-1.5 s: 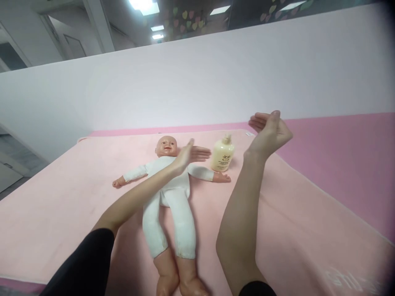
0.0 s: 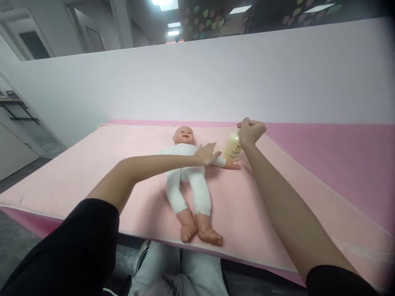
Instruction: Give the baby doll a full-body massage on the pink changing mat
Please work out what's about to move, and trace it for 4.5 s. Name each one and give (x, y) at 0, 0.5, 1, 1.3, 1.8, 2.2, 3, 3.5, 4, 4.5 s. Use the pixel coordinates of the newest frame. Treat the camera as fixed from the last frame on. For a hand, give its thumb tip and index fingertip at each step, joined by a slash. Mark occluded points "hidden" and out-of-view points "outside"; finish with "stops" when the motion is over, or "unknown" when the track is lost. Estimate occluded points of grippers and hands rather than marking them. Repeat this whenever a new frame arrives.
left hand: (220, 151)/(215, 145) (192, 159)/(191, 150) (182, 163)/(180, 158) (194, 175)/(197, 163) (175, 159)/(175, 155) (195, 174)/(202, 166) (197, 176)/(206, 171) (178, 159)/(178, 150) (172, 159)/(168, 148) (169, 158)/(164, 148)
right hand: (248, 118)/(239, 125) (194, 166)/(187, 161) (182, 164)/(175, 156) (194, 160)/(196, 151) (180, 166)/(174, 159) (194, 155)/(196, 151) (198, 161)/(199, 154) (177, 160)/(175, 154) (205, 160)/(209, 153) (214, 163)/(219, 154)

